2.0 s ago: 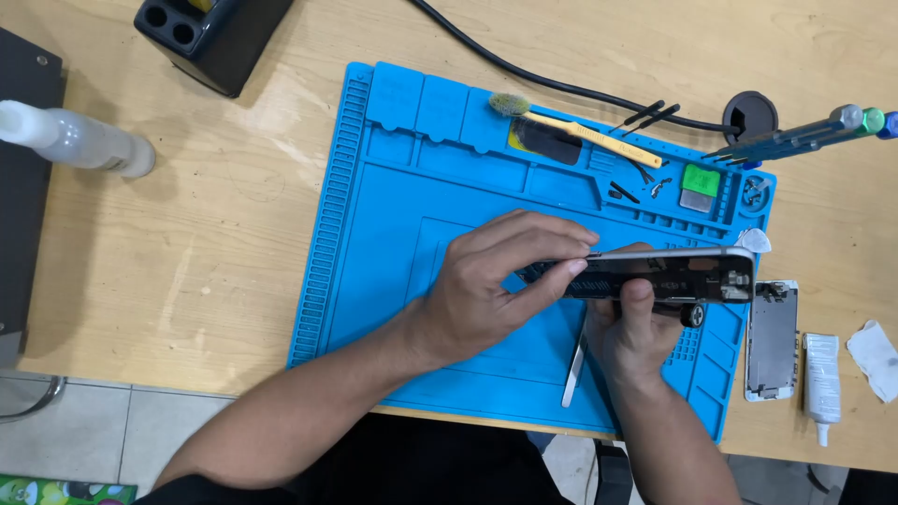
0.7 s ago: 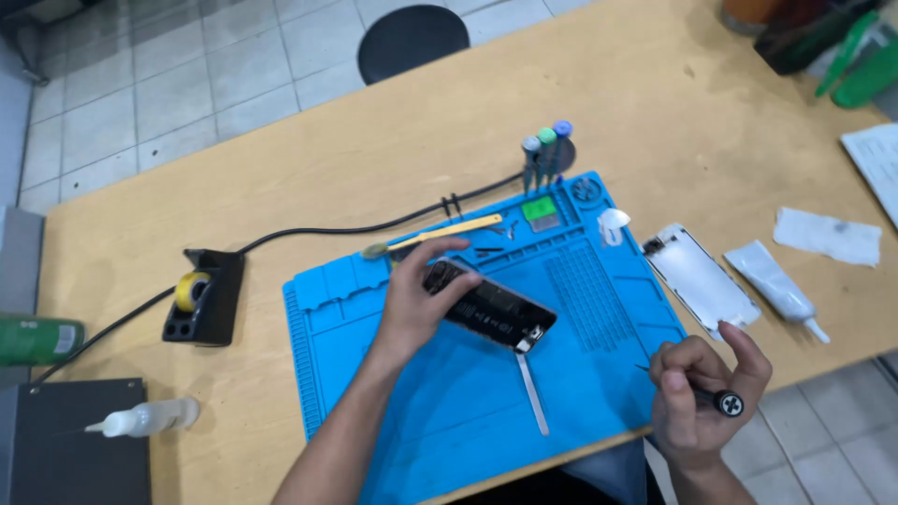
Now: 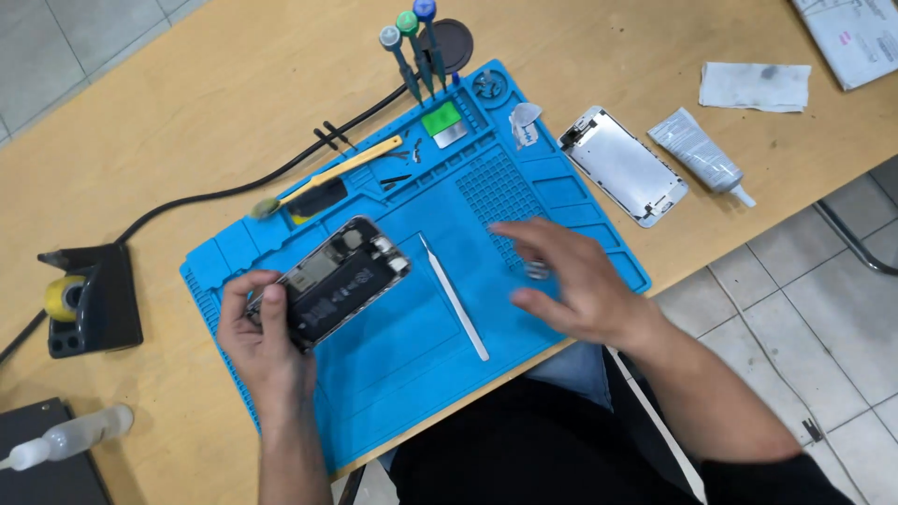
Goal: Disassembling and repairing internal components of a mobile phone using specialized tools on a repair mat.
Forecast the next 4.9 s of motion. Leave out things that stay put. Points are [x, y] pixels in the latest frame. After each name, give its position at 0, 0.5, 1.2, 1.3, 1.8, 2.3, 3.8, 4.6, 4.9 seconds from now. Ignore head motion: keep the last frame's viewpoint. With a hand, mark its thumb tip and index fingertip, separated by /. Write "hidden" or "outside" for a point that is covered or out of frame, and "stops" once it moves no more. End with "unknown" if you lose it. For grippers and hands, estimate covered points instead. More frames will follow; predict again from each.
opened phone body with battery: [331, 283] [314, 308] [302, 312] [300, 313] [301, 313] [299, 313] [311, 311] [316, 313] [309, 317]
silver screwdriver with black cap: [536, 267] [465, 209] stops
blue-handled ejector pin: [455, 80] [440, 91] [234, 321] [233, 321] [232, 320] [233, 319] [220, 315] [232, 311] [233, 314]
left hand: [266, 286]/[269, 279] [305, 314]/[296, 301] [302, 314]/[295, 307] [299, 314]/[296, 308] [298, 313]/[294, 307] [296, 313]/[292, 307] [270, 312]/[290, 316] [280, 311]/[292, 320] [282, 316]/[287, 309]
right hand: [514, 289]/[495, 223] [461, 88]/[451, 74] [304, 300]/[300, 296] [303, 303]/[298, 296] [301, 303]/[296, 294] [300, 303]/[296, 295] [294, 291]/[289, 283] [299, 283]/[295, 274] [300, 287]/[297, 277]

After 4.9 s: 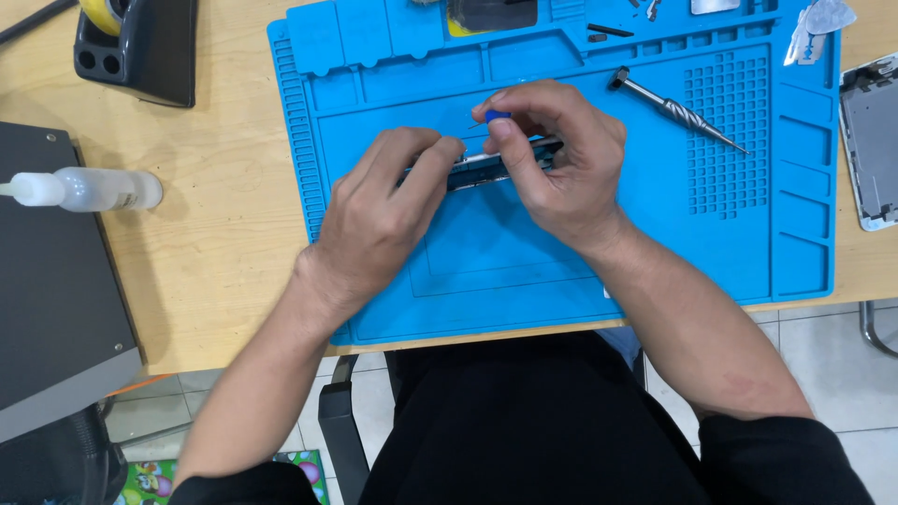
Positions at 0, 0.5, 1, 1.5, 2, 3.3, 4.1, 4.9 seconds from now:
opened phone body with battery: [483, 168] [481, 170] [479, 169] [470, 175] [455, 176] [472, 171] [478, 171] [462, 173]
blue-handled ejector pin: [492, 118] [486, 127] [486, 131] [470, 158] hidden [466, 157] stops
left hand: [445, 152]/[456, 144] [452, 166]/[457, 156] [446, 171]/[452, 162] [443, 181]/[456, 169] [448, 180]/[450, 165] [440, 155]/[440, 153] [425, 152]/[430, 160] [437, 176]/[450, 164]
right hand: [496, 122]/[495, 106] [488, 128]/[487, 116] [488, 134]/[487, 118] [469, 159]/[468, 149] [460, 173]/[462, 163] [465, 166]/[448, 117] [464, 166]/[479, 141] [458, 169]/[455, 145]

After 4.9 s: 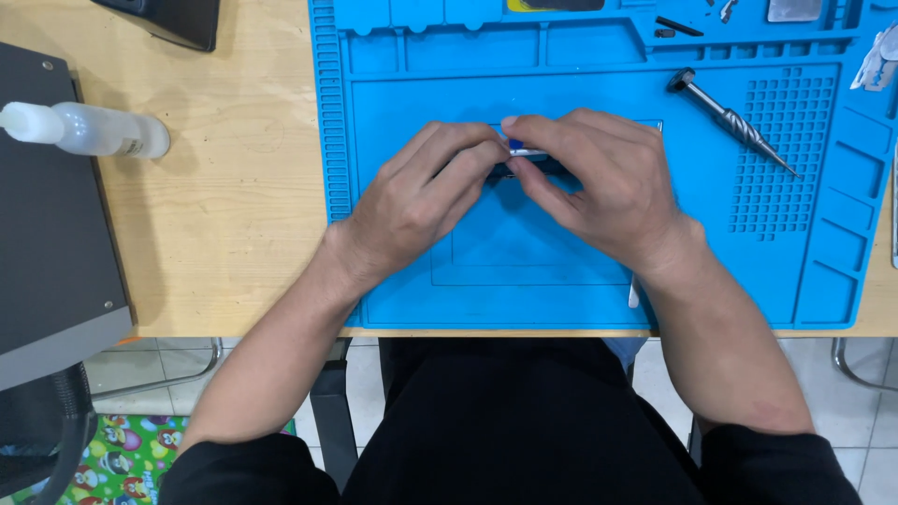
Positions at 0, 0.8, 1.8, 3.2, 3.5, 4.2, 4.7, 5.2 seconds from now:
opened phone body with battery: [514, 160] [503, 166] [505, 165] [488, 169] [470, 175] [467, 165] [460, 172] [465, 189]
blue-handled ejector pin: [515, 144] hidden hidden [547, 101] [560, 104] [550, 115] [539, 128] [541, 105]
left hand: [489, 160]/[505, 149] [495, 163]/[479, 117] [487, 148]/[498, 109] [484, 160]/[473, 77] [475, 153]/[465, 80] [467, 142]/[454, 96] [463, 142]/[447, 103] [476, 155]/[477, 105]
right hand: [507, 155]/[512, 129] [512, 170]/[497, 135] [549, 131]/[531, 99] [536, 111]/[550, 85] [547, 108]/[560, 86] [533, 121]/[562, 104] [524, 135]/[547, 119] [547, 107]/[536, 70]

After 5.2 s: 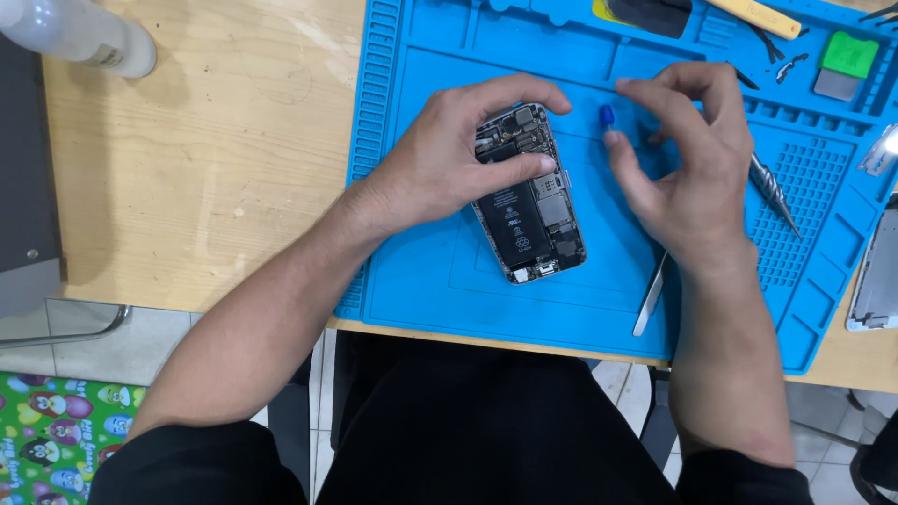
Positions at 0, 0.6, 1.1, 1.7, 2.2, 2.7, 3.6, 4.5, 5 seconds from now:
opened phone body with battery: [528, 194] [534, 192] [540, 186] [524, 166] [648, 159] outside outside outside outside
silver screwdriver with black cap: [763, 180] [763, 180] [763, 180] [763, 180] [763, 180] [763, 180] [763, 180] [666, 178] [615, 152]
left hand: [549, 160]/[566, 107] [551, 166]/[565, 113] [559, 166]/[566, 110] [550, 140]/[547, 99] [541, 119]/[520, 92] [612, 146]/[606, 130] outside [678, 170]/[685, 158] [619, 157]/[626, 144]
right hand: [615, 124]/[621, 84] [568, 187]/[565, 191] [581, 185]/[579, 189] [578, 194]/[560, 165] [603, 176]/[600, 123] [811, 301]/[832, 267] [793, 342]/[817, 317] outside [767, 278]/[849, 241]

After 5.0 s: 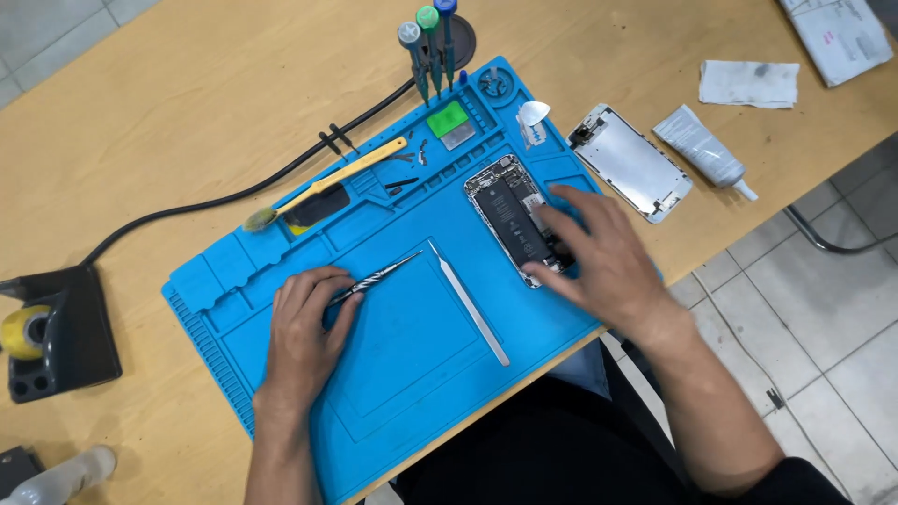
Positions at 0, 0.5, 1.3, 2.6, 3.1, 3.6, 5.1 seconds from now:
opened phone body with battery: [519, 222] [510, 224] [438, 275] stops
silver screwdriver with black cap: [368, 282] [368, 284] [371, 278] [358, 291] [409, 188] [382, 232] [425, 219]
white phone screen assembly: [630, 163] [630, 163] [622, 150] [365, 332] [375, 319] [351, 296] [320, 317]
silver tweezers: [469, 303] [469, 303] [471, 302] [273, 270] [272, 281] stops
left hand: [358, 292]/[355, 283] [351, 296]/[355, 287] [467, 289]/[471, 290] [251, 288]/[249, 280] [407, 356]/[366, 288] [378, 320]/[341, 271] [205, 291]/[162, 294]
right hand: [526, 263]/[533, 207] [512, 262]/[489, 226] [607, 187]/[628, 107] [366, 298]/[348, 285] [408, 199]/[413, 157] [381, 245]/[366, 219] [404, 238]/[414, 214]

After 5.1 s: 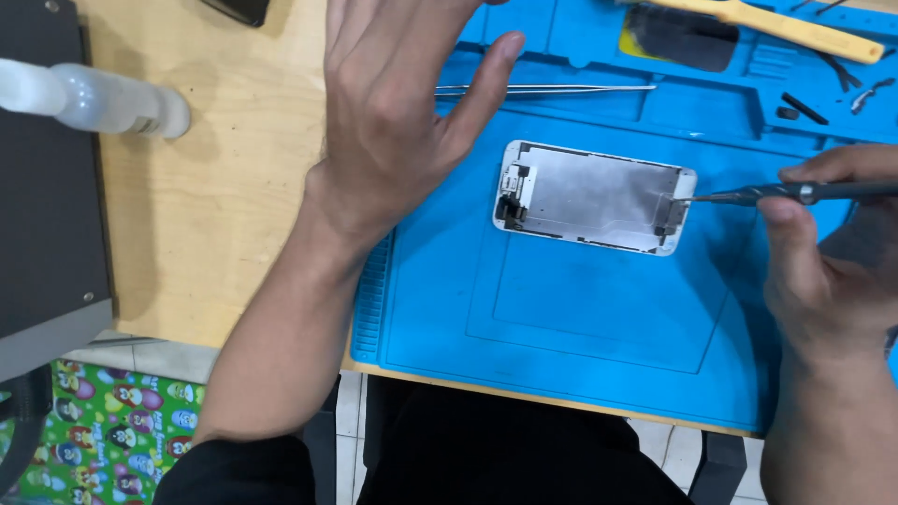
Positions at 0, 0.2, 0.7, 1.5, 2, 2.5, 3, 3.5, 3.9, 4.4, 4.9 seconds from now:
opened phone body with battery: outside outside outside outside outside outside [873, 275] [864, 268] [879, 265] outside outside
silver screwdriver with black cap: [800, 192] [795, 192] [780, 193] [787, 274] [796, 209] hidden hidden hidden hidden hidden hidden
white phone screen assembly: [593, 198] [593, 198] [580, 194] [582, 181] [594, 190] [648, 217] [674, 204] [810, 326] [609, 242] [624, 232] [641, 220]
left hand: [515, 30]/outside [519, 37]/[508, 6] [527, 161]/[491, 132] [510, 179]/[494, 128] [515, 179]/[510, 127] [531, 164]/[538, 125] [832, 302]/[888, 322] [770, 258]/[895, 283] [772, 267]/outside outside outside
right hand: [768, 194]/[807, 176] [775, 211]/[795, 165] [755, 218]/[768, 179] [756, 303]/[792, 272] [752, 215]/outside [709, 221]/[856, 225] [617, 282]/[757, 202] [853, 234]/outside [766, 229]/[858, 196] outside [760, 186]/[840, 74]

